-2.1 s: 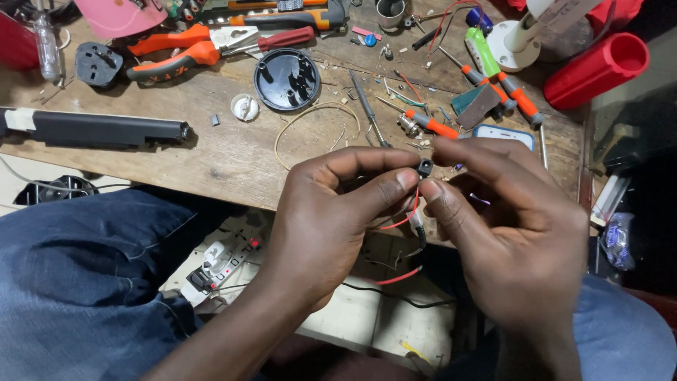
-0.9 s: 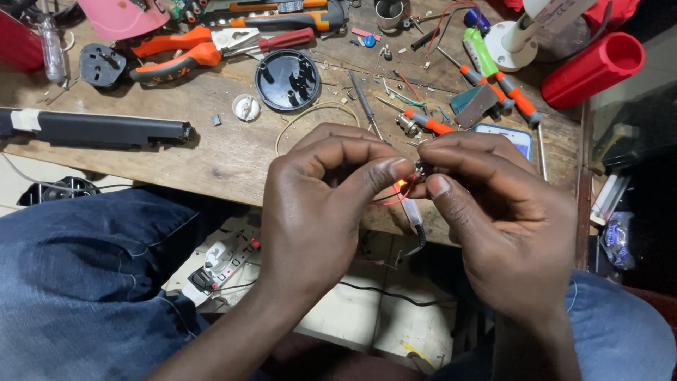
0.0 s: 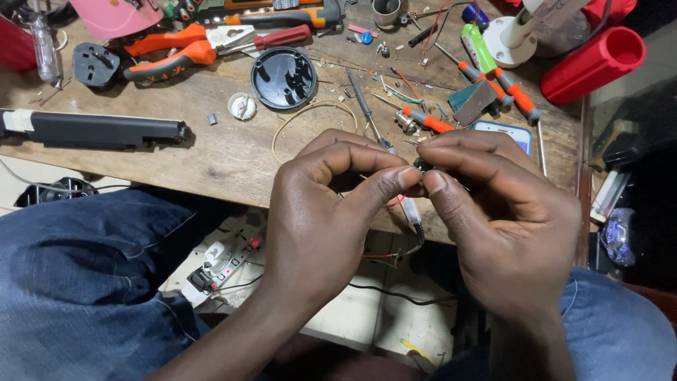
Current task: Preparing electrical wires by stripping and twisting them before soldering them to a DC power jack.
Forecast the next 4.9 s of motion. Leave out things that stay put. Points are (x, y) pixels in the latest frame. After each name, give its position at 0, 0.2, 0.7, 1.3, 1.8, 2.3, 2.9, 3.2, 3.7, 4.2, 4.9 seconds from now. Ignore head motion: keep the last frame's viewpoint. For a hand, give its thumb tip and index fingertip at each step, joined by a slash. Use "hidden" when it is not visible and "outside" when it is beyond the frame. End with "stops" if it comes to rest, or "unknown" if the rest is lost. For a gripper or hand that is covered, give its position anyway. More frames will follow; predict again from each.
black DC power jack with red and black wires: (421, 165) (421, 166) (429, 162) (434, 159) (431, 160) (417, 161) (325, 68) (322, 68) (334, 77) (341, 87) (347, 92)
soldering iron with glowing translucent handle: (386, 145) (386, 145) (386, 145) (386, 145) (386, 145) (386, 145) (383, 150) (401, 145) (506, 169) (465, 182) (460, 183)
left hand: (414, 169)/(405, 173) (411, 168)/(404, 173) (420, 176)/(414, 175) (422, 175)/(419, 177) (422, 180)/(422, 153) (414, 180)/(416, 152) (322, 99)/(315, 67) (319, 99)/(312, 67) (330, 104)/(322, 78) (338, 107)/(333, 83) (343, 114)/(337, 85)
right hand: (429, 171)/(429, 154) (425, 171)/(425, 156) (433, 165)/(440, 151) (442, 161)/(451, 158) (433, 169)/(463, 157) (427, 170)/(433, 160) (388, 183)/(401, 162) (406, 180)/(414, 155) (505, 196)/(511, 171) (475, 203)/(478, 190) (470, 202)/(469, 203)

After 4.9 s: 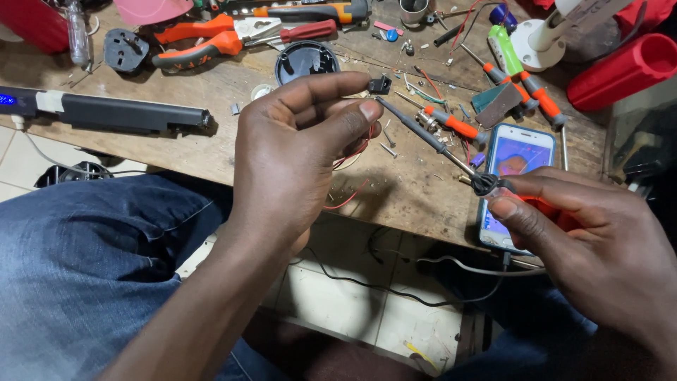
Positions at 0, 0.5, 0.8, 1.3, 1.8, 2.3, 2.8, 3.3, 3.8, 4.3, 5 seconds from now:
right hand: (495, 204)/(492, 206) (496, 204)/(491, 198) (497, 204)/(491, 202) (498, 205)/(494, 207) (498, 208)/(493, 201) (501, 207)/(498, 190) (498, 208)/(501, 188) (498, 209)/(502, 191) (498, 206)/(500, 194) stops

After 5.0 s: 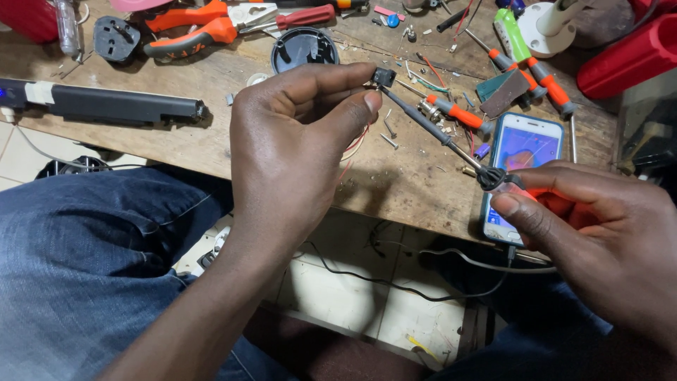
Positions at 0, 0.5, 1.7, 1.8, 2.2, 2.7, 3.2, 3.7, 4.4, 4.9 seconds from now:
black DC power jack with red and black wires: (384, 77) (381, 76) (383, 77) (383, 77) (380, 76) (385, 78) (412, 112) (411, 136) (411, 153) (421, 151)
soldering iron with glowing translucent handle: (490, 178) (491, 179) (491, 178) (491, 178) (493, 178) (507, 167) (473, 132) (475, 129) (476, 133) (508, 126)
left hand: (376, 94)/(375, 69) (375, 96)/(374, 68) (381, 100)/(374, 67) (381, 98)/(373, 67) (376, 98)/(368, 67) (386, 104)/(379, 77) (412, 129)/(416, 102) (403, 121)/(402, 125) (413, 128)/(398, 138) (416, 133)/(413, 134)
right hand: (499, 201)/(502, 185) (502, 202)/(504, 185) (502, 202)/(506, 179) (501, 203)/(507, 178) (500, 202)/(506, 181) (513, 189)/(510, 189) (435, 177)/(437, 160) (417, 184)/(442, 151) (420, 176)/(447, 156) (444, 164)/(461, 158)

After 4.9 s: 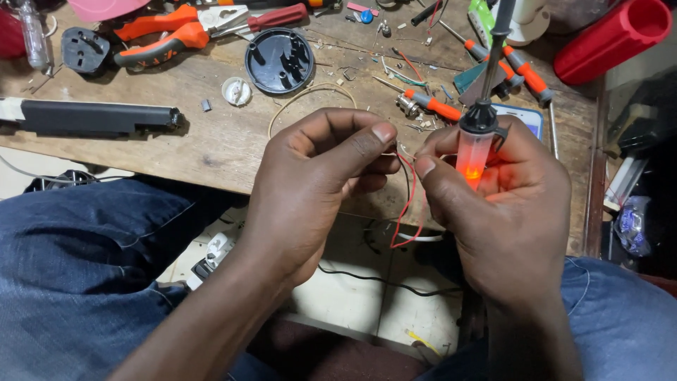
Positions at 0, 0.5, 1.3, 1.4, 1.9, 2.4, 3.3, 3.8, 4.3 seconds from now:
black DC power jack with red and black wires: (396, 148) (400, 136) (408, 129) (409, 129) (408, 133) (406, 131) (406, 131) (409, 132) (411, 138)
soldering iron with glowing translucent handle: (479, 119) (485, 117) (491, 116) (493, 115) (479, 120) (492, 114) (489, 118) (489, 122) (484, 122)
left hand: (388, 131)/(387, 131) (391, 133)/(389, 122) (399, 144)/(403, 117) (405, 151)/(406, 115) (409, 157)/(409, 113) (414, 154)/(408, 114) (415, 156)/(405, 115) (415, 154)/(411, 118) (416, 158)/(415, 122)
right hand: (419, 160)/(435, 153) (421, 159)/(438, 157) (424, 155)/(441, 161) (424, 156)/(444, 161) (420, 163)/(432, 158) (429, 157)/(446, 162) (426, 158)/(439, 169) (423, 159)/(439, 162) (427, 169)/(440, 159)

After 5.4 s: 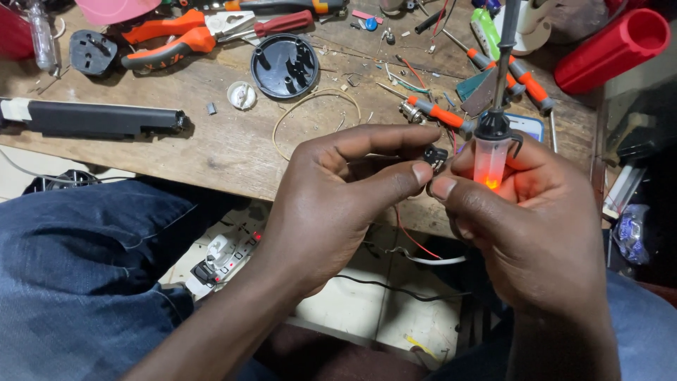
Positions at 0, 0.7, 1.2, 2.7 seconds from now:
black DC power jack with red and black wires: (435, 159) (409, 137) (412, 141) (426, 146)
soldering iron with glowing translucent handle: (493, 126) (479, 128) (496, 118) (487, 123)
left hand: (431, 173)/(437, 133) (416, 150)/(416, 122) (416, 161)/(417, 127) (411, 156)/(421, 135)
right hand: (438, 185)/(456, 170) (429, 182)/(442, 174) (439, 172)/(454, 165) (427, 178)/(450, 174)

